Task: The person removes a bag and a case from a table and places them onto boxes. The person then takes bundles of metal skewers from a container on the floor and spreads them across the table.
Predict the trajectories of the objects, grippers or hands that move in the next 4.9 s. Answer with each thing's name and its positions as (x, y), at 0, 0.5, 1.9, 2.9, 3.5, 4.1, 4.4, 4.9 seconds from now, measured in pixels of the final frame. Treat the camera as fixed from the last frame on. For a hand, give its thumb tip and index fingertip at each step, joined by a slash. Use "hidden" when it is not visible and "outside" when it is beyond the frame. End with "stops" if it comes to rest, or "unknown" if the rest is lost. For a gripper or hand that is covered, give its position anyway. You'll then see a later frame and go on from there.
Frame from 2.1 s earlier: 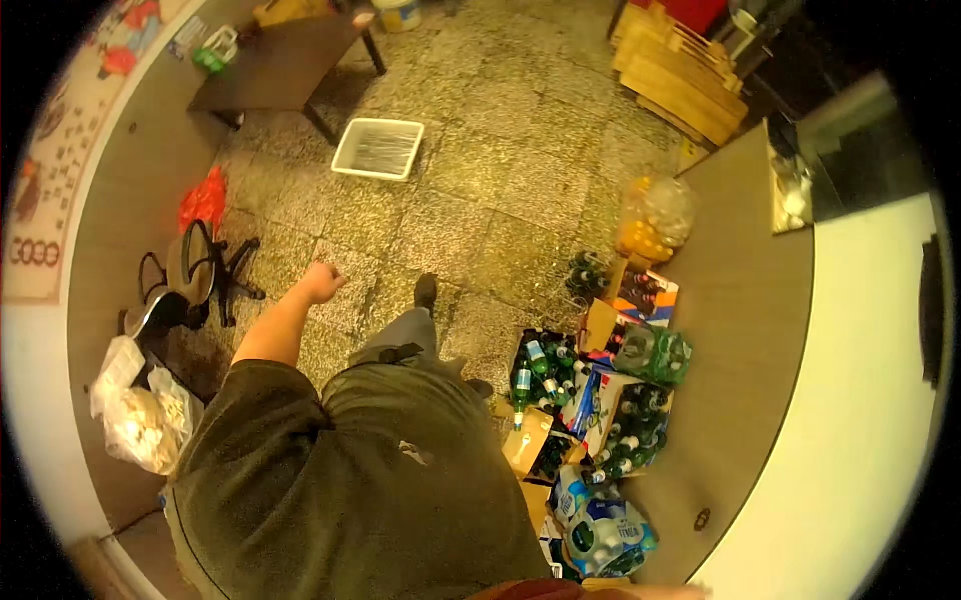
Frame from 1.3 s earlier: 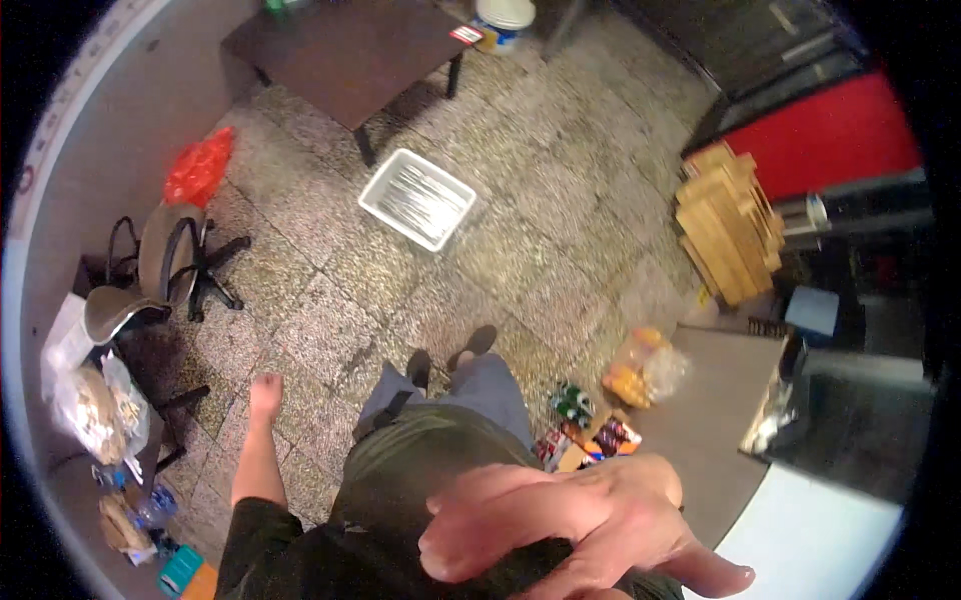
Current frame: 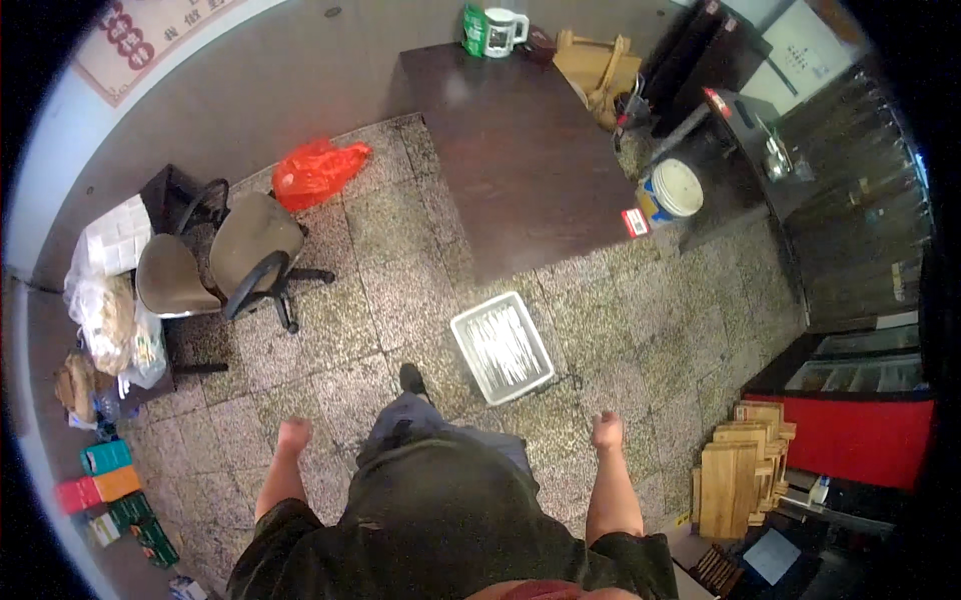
brown leather case with handle: (539, 45) (539, 45) (539, 45) (539, 45) (539, 45) (535, 47) (542, 58) (527, 68)
left hand: (308, 427)/(303, 424) (291, 287)/(288, 293) (354, 29)/(348, 33) (514, 48)/(512, 51) (529, 45)/(529, 50) (525, 47)/(526, 47) (528, 55)/(529, 55) (507, 62)/(506, 63)
right hand: (596, 413)/(599, 417) (537, 327)/(542, 330) (473, 123)/(486, 134) (519, 92)/(544, 101) (518, 96)/(543, 101) (514, 107)/(540, 107) unknown

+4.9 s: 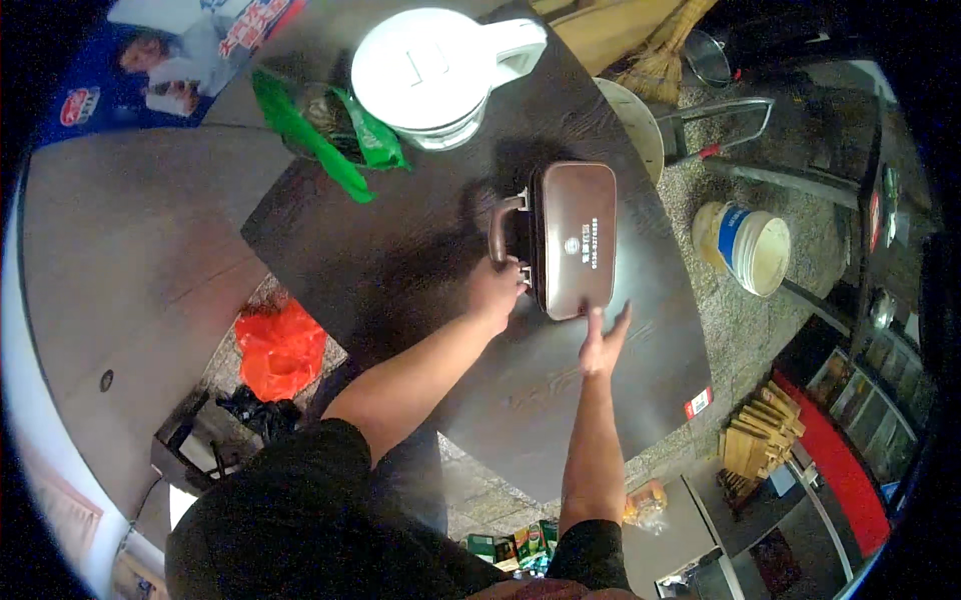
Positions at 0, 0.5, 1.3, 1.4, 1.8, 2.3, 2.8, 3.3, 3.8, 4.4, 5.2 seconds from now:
green snack pouch: (326, 130) (326, 130) (326, 130) (326, 130) (326, 130) (326, 130) (326, 130) (358, 140) (355, 141) (279, 207) (176, 488)
brown leather case with handle: (572, 240) (565, 253) (571, 249) (567, 245) (548, 249) (517, 305) (529, 373) (586, 421) (598, 443) (599, 476) (447, 533)
left hand: (516, 261)/(514, 261) (506, 275)/(504, 277) (486, 255)/(484, 255) (485, 249)/(481, 249) (510, 251)/(503, 262) (484, 329)/(471, 316) (372, 166)/(334, 169) (398, 161)/(364, 165) (384, 167)/(369, 180) (228, 267)/(225, 261) (170, 557)/(165, 544)
right hand: (590, 310)/(626, 304) (563, 293)/(608, 251) (641, 292)/(620, 274) (635, 287)/(612, 270) (571, 273)/(597, 264) (541, 347)/(553, 310) (542, 417)/(540, 386) (596, 462)/(586, 436) (595, 487)/(612, 461) (595, 527)/(617, 496) outside/(441, 590)

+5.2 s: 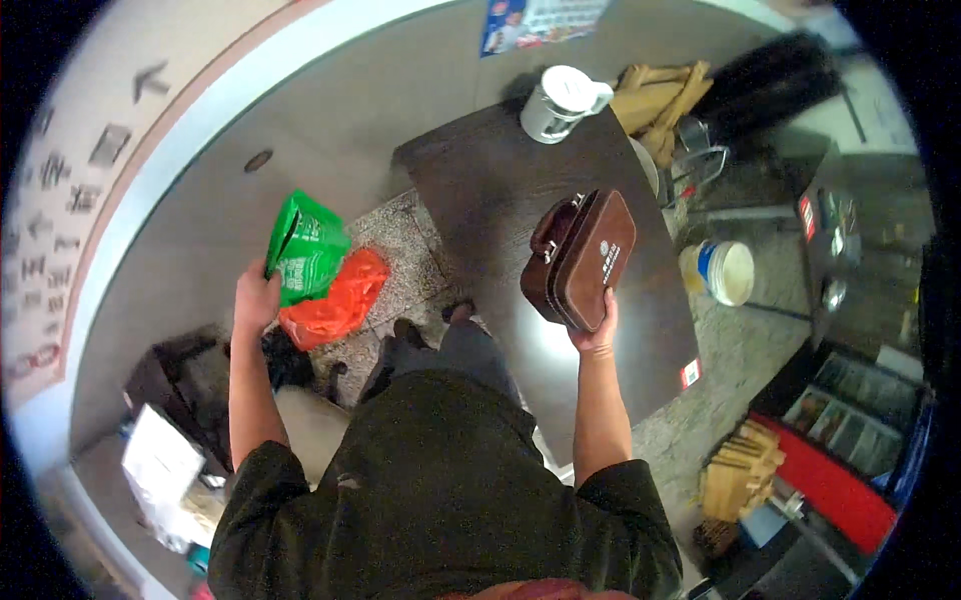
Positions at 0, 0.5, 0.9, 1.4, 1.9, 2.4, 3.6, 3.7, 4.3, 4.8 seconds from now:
green snack pouch: (306, 247) (257, 437) (328, 575) outside outside outside outside outside outside outside
brown leather case with handle: (581, 259) (406, 280) (308, 412) (322, 586) outside outside outside outside (171, 594) (163, 589)
left hand: (274, 273)/(272, 265) (250, 472)/(246, 459) (341, 599)/(339, 598) outside outside outside outside outside outside outside
right hand: (609, 289)/(591, 272) (445, 293)/(427, 282) (321, 398)/(321, 393) (317, 580)/(318, 570) outside outside outside outside (168, 592)/(169, 589) (160, 586)/(161, 584)

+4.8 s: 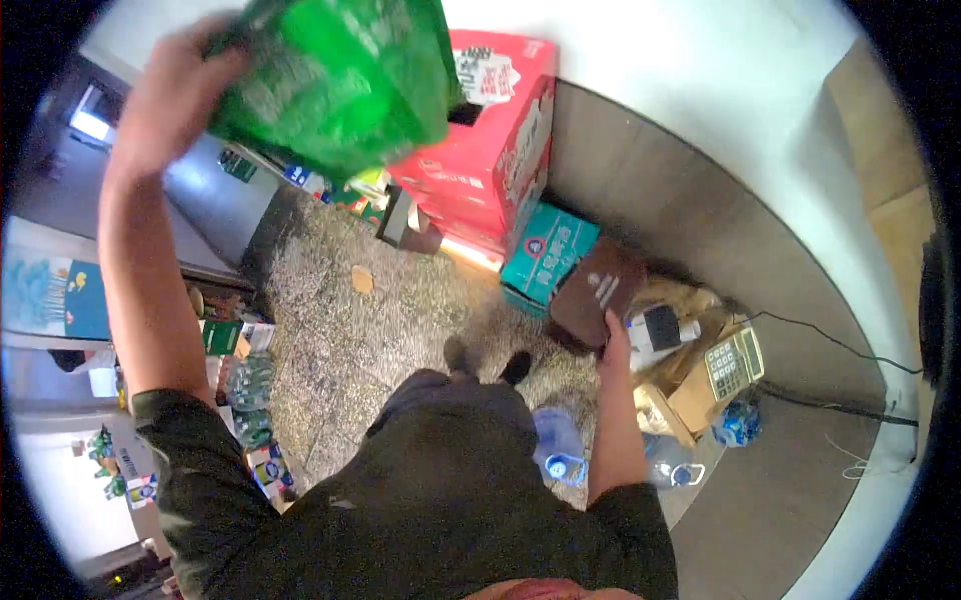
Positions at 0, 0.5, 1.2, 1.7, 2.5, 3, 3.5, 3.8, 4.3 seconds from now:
green snack pouch: (342, 82) (359, 1) (384, 1) outside (428, 8) (424, 12) (413, 8) (408, 13) (406, 21)
brown leather case with handle: (596, 295) (642, 174) (542, 48) (542, 34) stops
left hand: (238, 59)/(249, 28) outside outside outside outside (359, 30)/(375, 27) (347, 44)/(365, 39) (344, 53)/(362, 47) (300, 101)/(321, 94)
right hand: (608, 314)/(605, 305) (677, 204)/(660, 196) outside (561, 48)/(585, 25) (455, 105)/(493, 51) (455, 112)/(482, 78) (448, 115)/(470, 79) (445, 113)/(466, 76) (488, 143)/(513, 101)

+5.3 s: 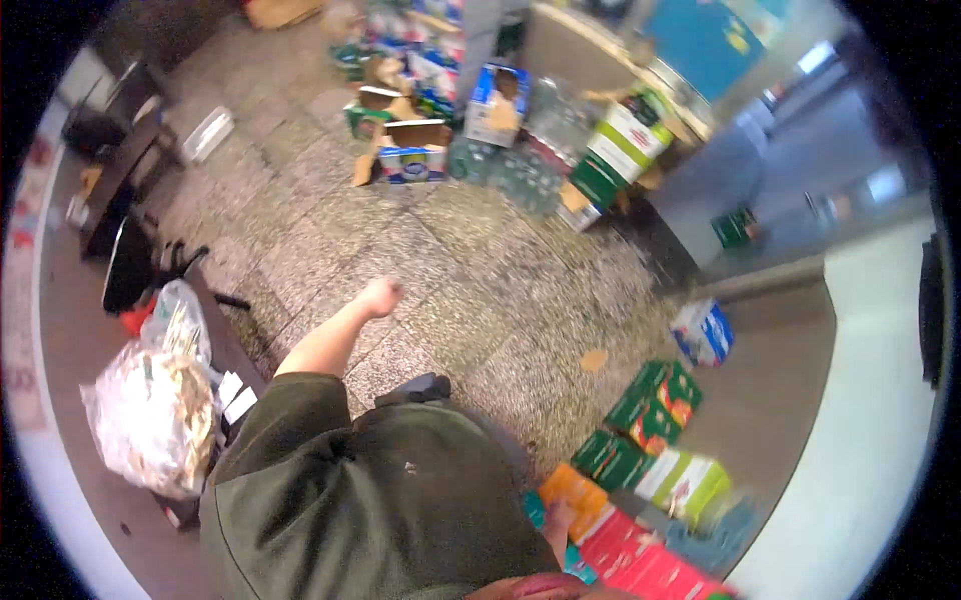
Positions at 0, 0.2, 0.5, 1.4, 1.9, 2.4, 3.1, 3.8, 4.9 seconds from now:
left hand: (395, 297)/(393, 299) (363, 241)/(364, 241) (255, 275)/(255, 286) (155, 193)/(159, 200) (137, 198)/(141, 204) (99, 187)/(101, 190) (80, 205)/(82, 209) (85, 222)/(86, 225) (86, 207)/(87, 210)
right hand: (559, 490)/(554, 494) (573, 414)/(570, 420) (544, 312)/(551, 314) (294, 91)/(303, 92) (218, 81)/(229, 75) (135, 110)/(139, 102) (109, 144)/(111, 138) (91, 190)/(92, 192) (123, 156)/(129, 154)

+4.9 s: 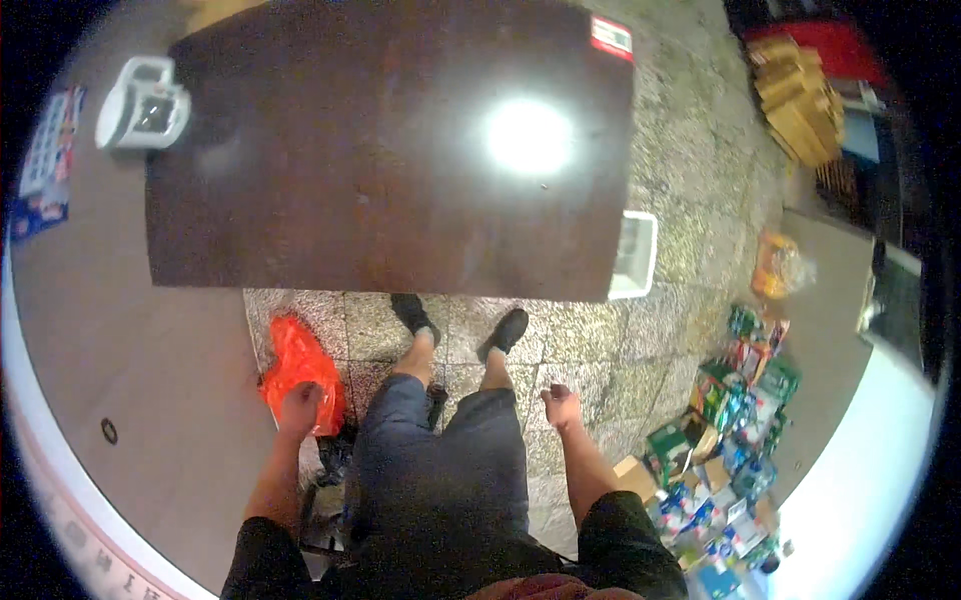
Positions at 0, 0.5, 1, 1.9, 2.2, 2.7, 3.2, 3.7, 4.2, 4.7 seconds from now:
left hand: (319, 391)/(319, 392) (458, 414)/(450, 417) (634, 349)/(628, 353) (650, 218)/(653, 196) (649, 216)/(646, 193) stops
right hand: (544, 391)/(553, 388) (622, 414)/(625, 411) (691, 388)/(689, 392) (616, 257)/(612, 274) (605, 247)/(599, 262) (611, 235)/(608, 250) (603, 236)/(606, 252) (604, 231)/(607, 249) (605, 232)/(604, 236) (613, 258)/(609, 259)

